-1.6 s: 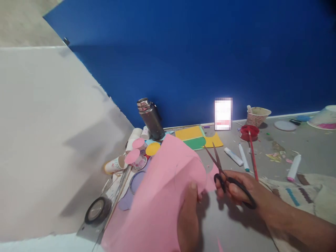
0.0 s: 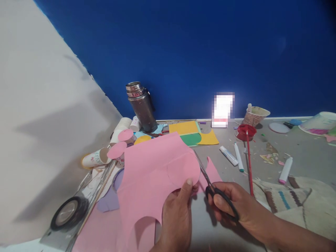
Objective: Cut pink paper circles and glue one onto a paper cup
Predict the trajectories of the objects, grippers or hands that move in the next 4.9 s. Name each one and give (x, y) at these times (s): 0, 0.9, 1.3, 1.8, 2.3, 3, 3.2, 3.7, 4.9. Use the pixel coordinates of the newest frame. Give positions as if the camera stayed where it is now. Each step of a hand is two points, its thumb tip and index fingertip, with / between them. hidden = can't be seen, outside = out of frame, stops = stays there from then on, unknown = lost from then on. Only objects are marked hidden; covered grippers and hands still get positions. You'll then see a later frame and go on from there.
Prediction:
black-handled scissors: (212, 188) (212, 187) (212, 187) (213, 188) (214, 188) (213, 190) (212, 191) (210, 195) (211, 197)
left hand: (192, 186)/(198, 188) (192, 188)/(199, 189) (188, 184)/(200, 189) (191, 189)/(199, 193) (189, 194)/(197, 196) (185, 184)/(195, 200) (180, 181)/(187, 195) (169, 172)/(180, 173) (167, 172)/(179, 170)
right hand: (212, 194)/(212, 207) (212, 195)/(213, 207) (212, 195)/(217, 207) (212, 196)/(218, 208) (210, 196)/(220, 207) (210, 199)/(223, 208) (208, 204)/(223, 211) (207, 206)/(221, 217) (208, 207)/(221, 219)

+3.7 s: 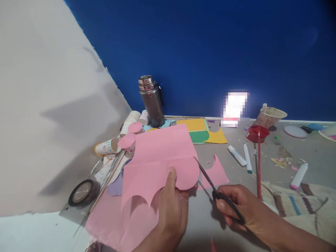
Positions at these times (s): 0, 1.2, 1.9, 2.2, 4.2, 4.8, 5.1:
black-handled scissors: (216, 191) (217, 193) (217, 195) (217, 196) (217, 201) (217, 203) (218, 204)
left hand: (177, 165)/(187, 167) (175, 165)/(186, 165) (176, 168)/(185, 167) (174, 168)/(183, 168) (173, 179)/(176, 183) (172, 190)/(171, 183) unknown
right hand: (214, 200)/(226, 213) (214, 201)/(226, 215) (214, 205)/(226, 217) (213, 206)/(226, 218) (215, 212)/(227, 224) (215, 216)/(229, 227) (219, 219)/(230, 228)

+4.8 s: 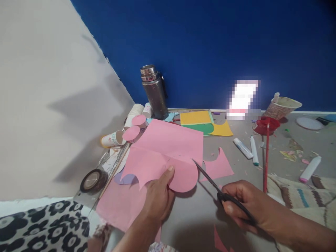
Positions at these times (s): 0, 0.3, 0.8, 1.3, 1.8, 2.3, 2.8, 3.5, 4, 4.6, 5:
pink paper sheet with curved cutouts: (168, 152) (169, 152) (171, 153) (172, 153) (173, 154) (176, 156) (177, 158) (178, 161) (179, 160) (180, 161) (178, 162)
black-handled scissors: (221, 193) (222, 194) (221, 195) (222, 196) (222, 197) (222, 198) (224, 201) stops
right hand: (219, 204)/(233, 215) (223, 207)/(234, 216) (222, 208)/(234, 218) (222, 208)/(233, 217) (222, 211)/(235, 218) (219, 216)/(235, 222) (221, 220)/(235, 224) (221, 222)/(237, 225) (232, 211)/(238, 222) (230, 211)/(240, 222) (229, 216)/(240, 224)

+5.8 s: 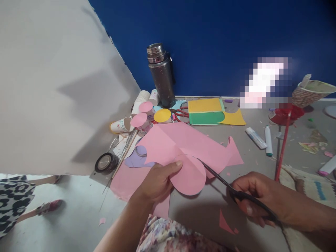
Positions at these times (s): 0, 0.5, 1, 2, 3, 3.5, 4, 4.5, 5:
pink paper sheet with curved cutouts: (185, 151) (185, 152) (187, 153) (186, 154) (202, 141) (232, 121) (208, 139) (208, 134) (210, 134)
black-handled scissors: (233, 189) (233, 190) (233, 190) (234, 191) (234, 181) (237, 175) (224, 176) (234, 176) (232, 173)
left hand: (183, 163)/(190, 163) (183, 163)/(192, 164) (185, 164)/(190, 167) (184, 167)/(186, 174) (196, 150)/(194, 146) (203, 139)/(201, 139) (211, 156)/(205, 159) (206, 154)/(199, 153) (207, 154)/(203, 155)
right hand: (233, 209)/(245, 213) (235, 209)/(245, 214) (234, 212)/(246, 216) (233, 214)/(248, 216) (224, 192)/(249, 194) (227, 186)/(240, 195) (216, 186)/(231, 195) (239, 179)/(237, 199) (234, 185)/(240, 200)

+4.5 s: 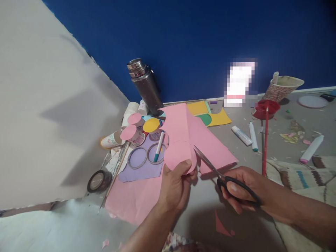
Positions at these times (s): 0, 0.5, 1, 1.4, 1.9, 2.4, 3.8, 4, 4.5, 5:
left hand: (192, 160)/(187, 160) (194, 161)/(191, 161) (194, 160)/(192, 161) (194, 161)/(191, 161) (193, 161)/(190, 161) (192, 161)/(189, 160) (194, 164)/(189, 160) (194, 164)/(189, 161) (194, 165)/(187, 162) (195, 167)/(187, 166)
right hand: (223, 182)/(228, 201) (221, 188)/(231, 201) (221, 188)/(231, 201) (222, 188)/(231, 201) (220, 187)/(237, 199) (222, 188)/(240, 197) (223, 188)/(236, 201) (224, 186)/(237, 200) (223, 187)/(239, 198) (222, 189)/(240, 199)

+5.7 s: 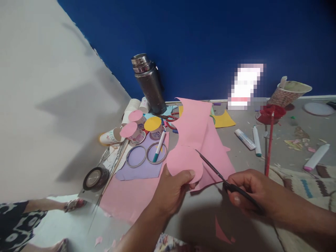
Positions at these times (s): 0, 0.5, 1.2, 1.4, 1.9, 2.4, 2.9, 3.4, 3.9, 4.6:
pink paper sheet with curved cutouts: (202, 143) (203, 143) (203, 145) (204, 145) (205, 145) (205, 146) (207, 148) (208, 150) (209, 150) (210, 153)
left hand: (197, 172)/(192, 166) (196, 172)/(191, 170) (194, 174)/(189, 167) (193, 176)/(190, 167) (193, 178)/(191, 168) (189, 170)/(186, 165) (190, 169)/(186, 179) (191, 172)/(188, 172) (191, 173)/(190, 173) (190, 176)/(189, 177)
right hand: (224, 202)/(243, 203) (224, 197)/(240, 204) (224, 199)/(242, 208) (221, 200)/(241, 208) (222, 199)/(242, 206) (221, 200)/(241, 208) (221, 203)/(238, 207) (221, 205)/(241, 207) (222, 206)/(237, 209) (222, 209)/(239, 212)

